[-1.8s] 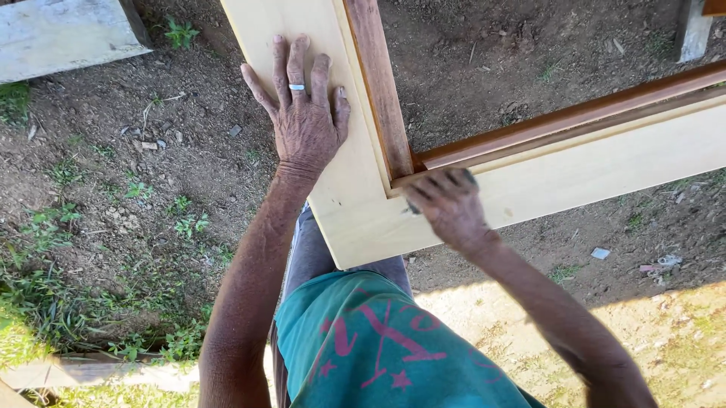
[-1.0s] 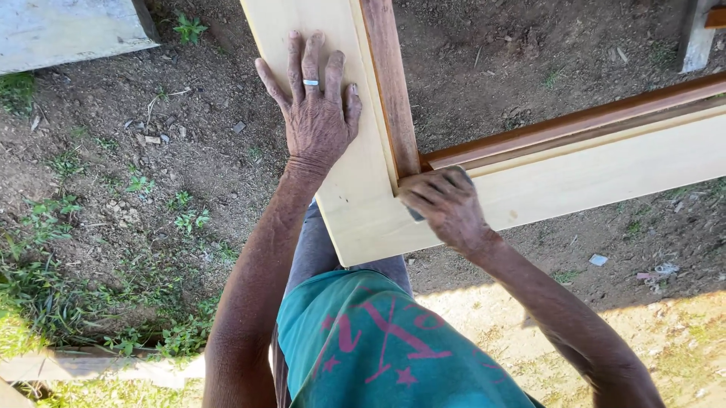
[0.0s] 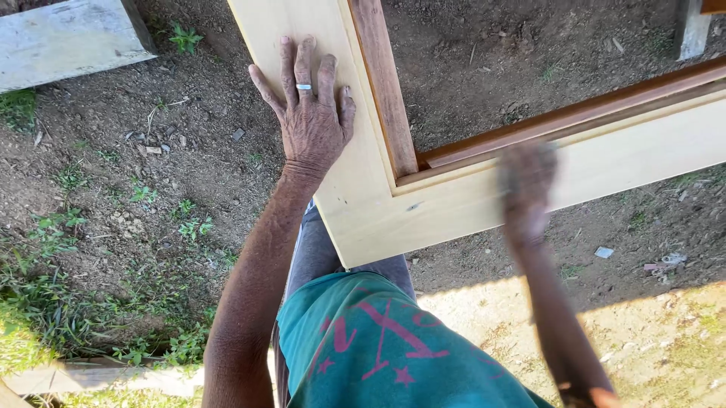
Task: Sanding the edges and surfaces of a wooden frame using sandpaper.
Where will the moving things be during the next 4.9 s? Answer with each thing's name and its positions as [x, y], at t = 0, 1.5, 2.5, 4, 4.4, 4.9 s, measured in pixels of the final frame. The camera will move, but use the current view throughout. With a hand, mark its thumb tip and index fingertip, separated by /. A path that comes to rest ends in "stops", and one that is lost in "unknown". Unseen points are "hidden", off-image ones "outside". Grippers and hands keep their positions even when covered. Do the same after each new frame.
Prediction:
folded gray sandpaper: [522, 172] [524, 172] [470, 182] [579, 152] [480, 186] [444, 205]
left hand: [342, 90]/[329, 59] [338, 90]/[326, 58] [335, 89]/[321, 61] [337, 88]/[314, 46] [389, 208]/[399, 164] [361, 244]/[370, 217]
right hand: [512, 180]/[518, 145] [506, 169]/[515, 147] [451, 188]/[443, 168] [558, 149]/[554, 127] [480, 190]/[448, 177] [425, 212]/[427, 189]

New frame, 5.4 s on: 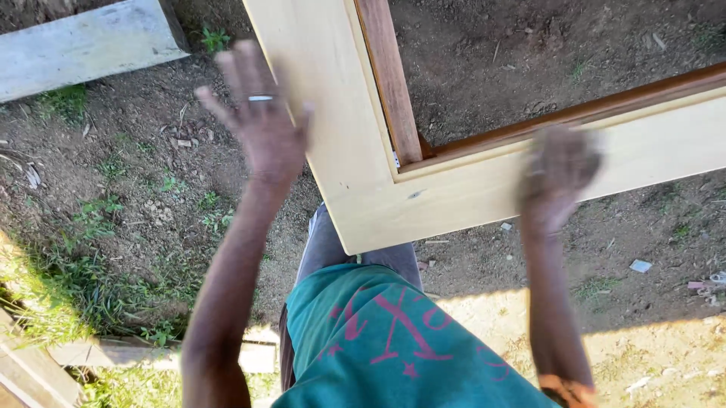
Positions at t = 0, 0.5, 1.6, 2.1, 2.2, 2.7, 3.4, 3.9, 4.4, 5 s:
folded gray sandpaper: [556, 160] [577, 147] [460, 172] [693, 114] outside outside outside [511, 153] outside [528, 158]
left hand: [306, 106]/[271, 56] [369, 88]/[347, 36] [366, 88]/[343, 36] [364, 80]/[313, 35] [359, 77]/[299, 41] [364, 72]/[308, 42] [364, 80]/[315, 41] [368, 71]/[315, 27] [379, 64]/[322, 27] [365, 69]/[308, 33]
right hand: [534, 161]/[549, 129] [554, 148]/[540, 137] [463, 185]/[435, 163] [656, 120]/[661, 96] outside outside outside [502, 172]/[491, 144] outside [523, 177]/[510, 156]

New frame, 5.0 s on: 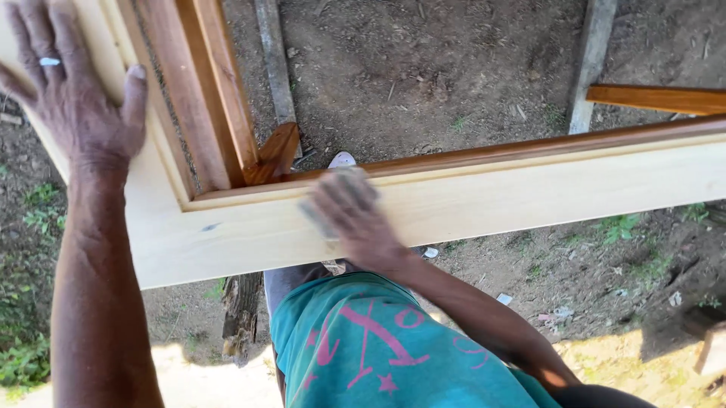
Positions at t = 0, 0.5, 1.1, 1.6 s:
folded gray sandpaper: [335, 202] [529, 175] [482, 190] [509, 161]
right hand: [334, 220]/[310, 197] [511, 176]/[520, 149] [474, 192]/[464, 178] [509, 162]/[505, 150]

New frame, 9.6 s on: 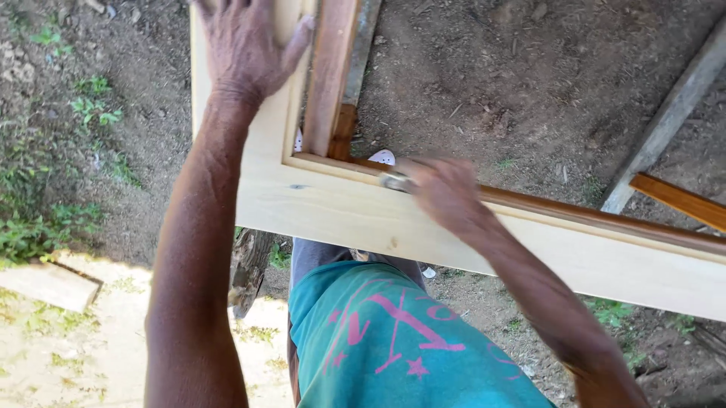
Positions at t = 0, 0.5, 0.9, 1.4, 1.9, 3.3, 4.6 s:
folded gray sandpaper: [400, 180] [659, 247] [483, 203] [589, 232] [385, 187] [306, 183] [387, 200]
left hand: [305, 23]/outside [318, 14]/outside [327, 13]/outside [318, 19]/outside [310, 21]/outside [305, 18]/outside [286, 3]/outside
right hand: [410, 180]/[401, 170] [652, 242]/[658, 240] [479, 201]/[479, 191] [578, 227]/[583, 217] [387, 196]/[379, 174] [316, 192]/[309, 168] [390, 208]/[376, 182]

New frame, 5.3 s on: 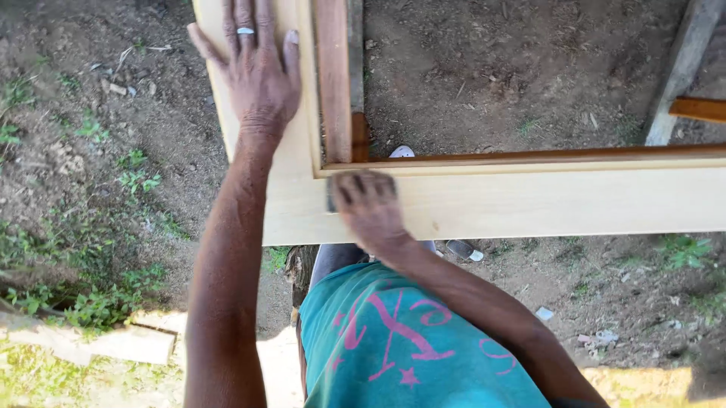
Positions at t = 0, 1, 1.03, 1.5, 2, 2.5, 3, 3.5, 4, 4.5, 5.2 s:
folded gray sandpaper: [353, 190] [467, 190] [468, 191] [685, 187] outside [657, 187] outside [701, 169] outside outside [470, 165]
left hand: [288, 34]/outside [286, 21]/outside [285, 20]/outside [444, 155]/[428, 117] [456, 142]/[433, 121] [455, 145]/[435, 129] [452, 145]/[435, 128] [439, 146]/[424, 133] [437, 144]/[422, 133] [436, 145]/[423, 134] [437, 148]/[411, 118]
right hand: [353, 203]/[346, 173] [468, 193]/[464, 169] [465, 195]/[461, 169] [665, 175]/[672, 164] outside [649, 188]/[652, 163] [713, 181]/outside [684, 173]/[702, 144] outside outside [478, 179]/[466, 148]

